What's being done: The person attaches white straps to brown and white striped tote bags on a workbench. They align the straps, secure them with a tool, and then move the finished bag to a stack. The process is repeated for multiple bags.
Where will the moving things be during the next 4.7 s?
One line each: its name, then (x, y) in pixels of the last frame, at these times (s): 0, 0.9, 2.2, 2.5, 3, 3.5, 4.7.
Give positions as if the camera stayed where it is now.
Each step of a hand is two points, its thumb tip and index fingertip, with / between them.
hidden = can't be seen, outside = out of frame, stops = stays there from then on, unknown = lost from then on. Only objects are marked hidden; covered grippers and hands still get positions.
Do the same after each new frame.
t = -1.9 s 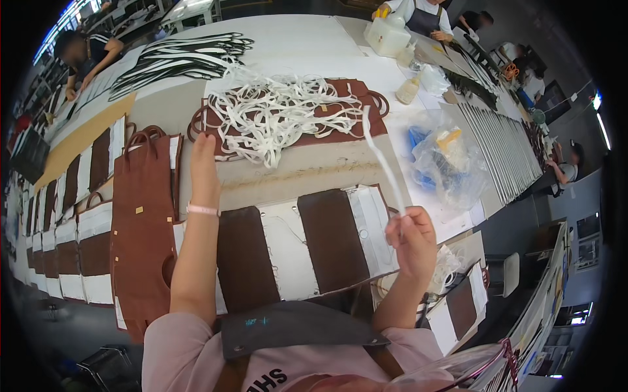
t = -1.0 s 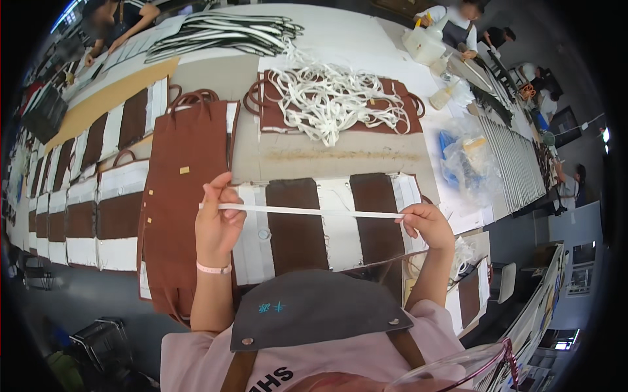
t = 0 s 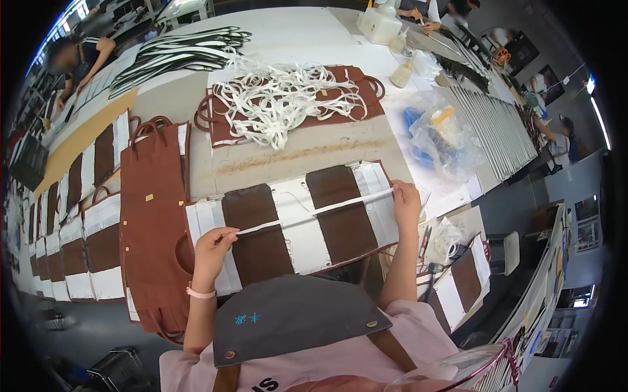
white strap: (316, 212) (405, 194) (294, 215) (316, 206) (302, 198) (294, 193) (296, 197)
left hand: (232, 235)/(235, 230) (251, 225)/(249, 225) (257, 237)/(265, 238) (238, 224)/(239, 226) (232, 214)/(232, 213) (220, 200)/(219, 190) (197, 194)/(198, 189)
right hand: (396, 184)/(394, 182) (414, 174)/(411, 178) (376, 162)/(365, 166) (404, 173)/(404, 174) (242, 220)/(241, 213) (240, 216)/(236, 211) (239, 216)/(233, 213)

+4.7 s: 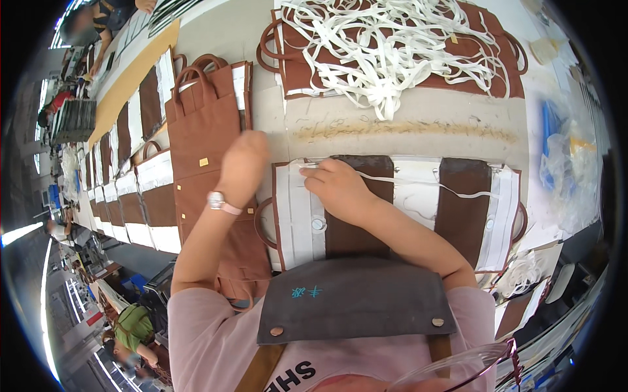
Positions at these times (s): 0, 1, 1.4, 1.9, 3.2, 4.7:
white strap: (394, 180) (392, 171) (392, 171) (398, 169) (399, 170) (382, 193)
left hand: (265, 155)/(266, 150) (318, 205)/(305, 174) (320, 202)/(303, 169) (319, 204)/(304, 170) (327, 201)/(317, 167) (339, 204)/(324, 169)
right hand: (318, 191)/(310, 186) (313, 165)/(321, 166) (311, 165)/(318, 167) (338, 165)/(349, 167) (336, 166)/(347, 167) (385, 193)/(392, 194)

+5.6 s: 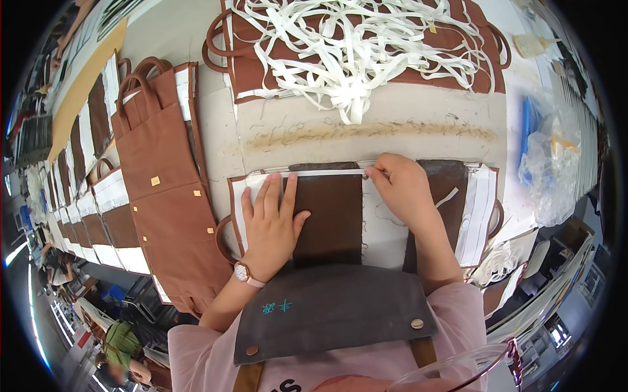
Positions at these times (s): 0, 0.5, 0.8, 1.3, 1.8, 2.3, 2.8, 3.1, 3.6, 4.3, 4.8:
white strap: (361, 172) (359, 170) (358, 170) (356, 168) (349, 167) (339, 167) (386, 173) (386, 171) (386, 168) (385, 168) (405, 157)
left hand: (304, 211)/(293, 175) (304, 210)/(297, 174) (304, 209)/(297, 173) (311, 208)/(300, 169) (339, 208)/(336, 165) (311, 195)/(306, 161) (343, 199)/(349, 170) (345, 199)/(350, 168) (344, 198)/(355, 169) (344, 196)/(358, 171) (384, 194)/(401, 162)
right hand: (369, 170)/(381, 175) (365, 168)/(378, 172) (364, 167)/(376, 172) (363, 167)/(374, 170) (352, 166)/(370, 169) (344, 166)/(365, 163) (426, 177)/(431, 179) (428, 168)/(438, 174) (426, 167)/(437, 171) (422, 165)/(431, 169) (413, 157)/(422, 160)

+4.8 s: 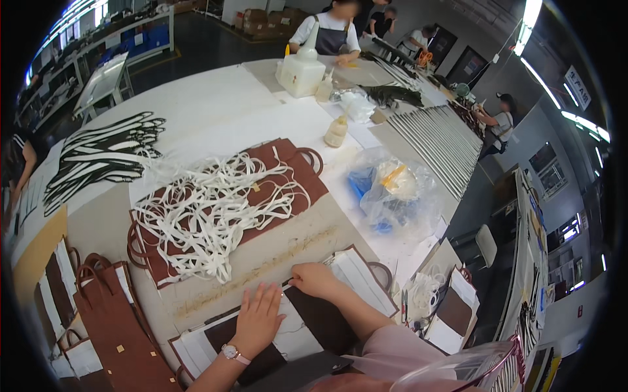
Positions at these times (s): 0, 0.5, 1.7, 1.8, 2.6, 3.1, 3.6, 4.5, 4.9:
white strap: (282, 286) (280, 277) (281, 295) (282, 294) (279, 295) (282, 294) (280, 297) (280, 297) (253, 313)
left hand: (282, 317)/(277, 291) (292, 312)/(281, 283) (290, 312)/(289, 289) (291, 313)/(291, 289) (280, 310)/(282, 294) (283, 309)/(283, 294) (286, 310)/(288, 290) (288, 310)/(287, 290) (310, 309)/(307, 277)
right hand: (290, 283)/(298, 280) (287, 281)/(297, 277) (321, 268)/(327, 269) (320, 268)/(327, 269) (306, 297)/(307, 298) (321, 269)/(329, 270) (318, 270)/(327, 271) (318, 269)/(326, 270) (331, 264)/(339, 261)

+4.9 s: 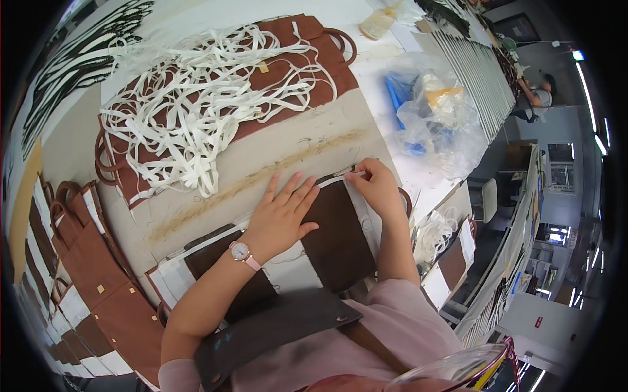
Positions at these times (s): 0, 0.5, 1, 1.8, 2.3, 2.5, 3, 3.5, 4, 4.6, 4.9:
white strap: (245, 225) (245, 226) (261, 219) (261, 216) (257, 218) (259, 219) (271, 203) (259, 211) stops
left hand: (313, 228)/(316, 188) (312, 228)/(314, 189) (331, 217)/(334, 180) unknown
right hand: (347, 175)/(356, 174) (352, 172)/(360, 173) (353, 172)/(359, 172) (340, 197)/(354, 174) (334, 194)/(350, 171) (331, 197)/(343, 174) (338, 175)/(352, 159) (334, 169)/(344, 155) (335, 167)/(343, 154) (339, 168)/(345, 155) (345, 164)/(349, 151)

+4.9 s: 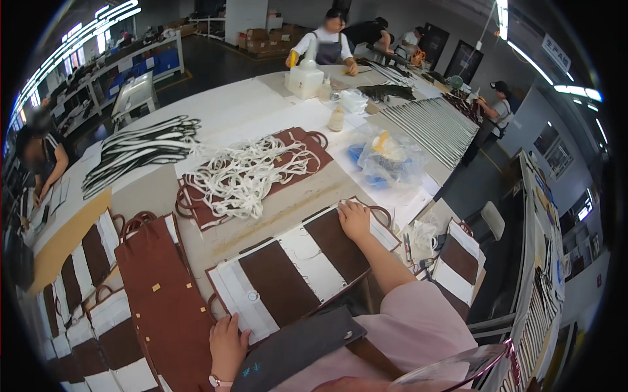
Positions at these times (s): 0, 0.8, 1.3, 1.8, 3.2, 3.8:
left hand: (248, 333)/(234, 315) (248, 288)/(232, 270) (251, 292)/(230, 274) (248, 296)/(227, 277) (233, 291)/(219, 273) (230, 287)/(218, 271)
right hand: (340, 212)/(341, 204) (253, 274)/(241, 262) (238, 270)/(232, 263) (230, 272)/(226, 270) (422, 253)/(423, 248) (413, 261)/(416, 258)

